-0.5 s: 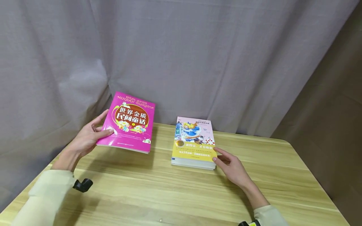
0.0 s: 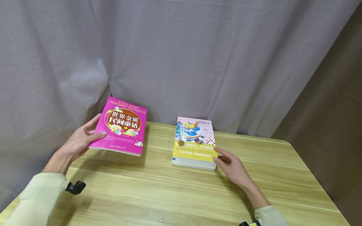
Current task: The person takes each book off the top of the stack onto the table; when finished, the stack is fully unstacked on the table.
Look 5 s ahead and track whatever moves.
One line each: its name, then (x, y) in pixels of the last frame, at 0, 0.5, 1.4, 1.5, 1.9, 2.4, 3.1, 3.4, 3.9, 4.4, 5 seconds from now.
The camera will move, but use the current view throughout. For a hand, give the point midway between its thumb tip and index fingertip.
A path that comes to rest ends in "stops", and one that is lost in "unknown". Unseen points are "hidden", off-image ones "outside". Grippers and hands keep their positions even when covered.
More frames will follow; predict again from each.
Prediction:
magenta folk tales book with round emblem: (120, 126) (119, 131) (115, 139) (115, 140) (114, 139) stops
left hand: (110, 123) (109, 128) (107, 134) (108, 135) (106, 135) (103, 133) (102, 134) (102, 135) (108, 132) (132, 127) (153, 129)

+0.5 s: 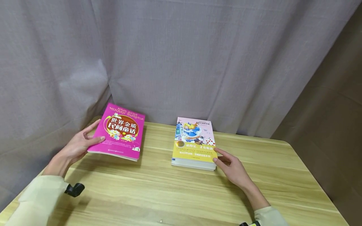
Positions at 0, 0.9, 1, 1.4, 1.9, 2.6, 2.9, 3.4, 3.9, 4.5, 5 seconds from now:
magenta folk tales book with round emblem: (119, 131) (115, 140) (115, 140) (113, 139) stops
left hand: (109, 128) (107, 135) (108, 135) (105, 135) (102, 134) (101, 134) (101, 135) (107, 132) (131, 128) (153, 130) (168, 134)

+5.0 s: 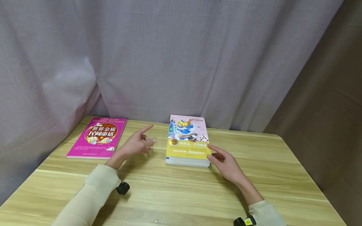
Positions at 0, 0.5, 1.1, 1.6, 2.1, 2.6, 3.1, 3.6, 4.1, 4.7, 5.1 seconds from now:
pale pink and yellow Alice book: (188, 138) (188, 138) (188, 138) (187, 138) (186, 139) (185, 139) (182, 140) (178, 143) (176, 143) (172, 139) (162, 132)
left hand: (160, 132) (173, 136) (178, 135) (179, 136) (177, 136) (175, 137) (172, 138) (169, 140) (166, 140) (162, 136) (151, 131)

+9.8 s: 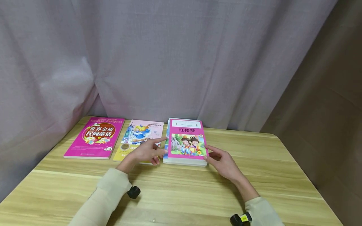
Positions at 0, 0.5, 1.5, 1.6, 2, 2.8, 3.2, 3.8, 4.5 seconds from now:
pink book with two cartoon children: (187, 140) (188, 140) (192, 142) (192, 143) (192, 143) (199, 141) (213, 134) (227, 137) (225, 143)
right hand: (210, 151) (212, 151) (216, 151) (215, 151) (215, 151) (223, 147) (236, 140) (249, 142) (247, 149)

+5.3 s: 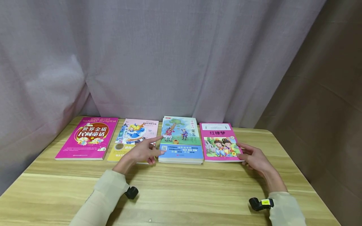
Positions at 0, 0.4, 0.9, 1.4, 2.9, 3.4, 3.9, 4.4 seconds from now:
blue and green fairy tale book: (180, 138) (180, 138) (180, 138) (180, 138) (186, 141) (186, 142) (187, 144) (188, 145)
right hand: (242, 149) (244, 144) (220, 145) (209, 150) (209, 154) stops

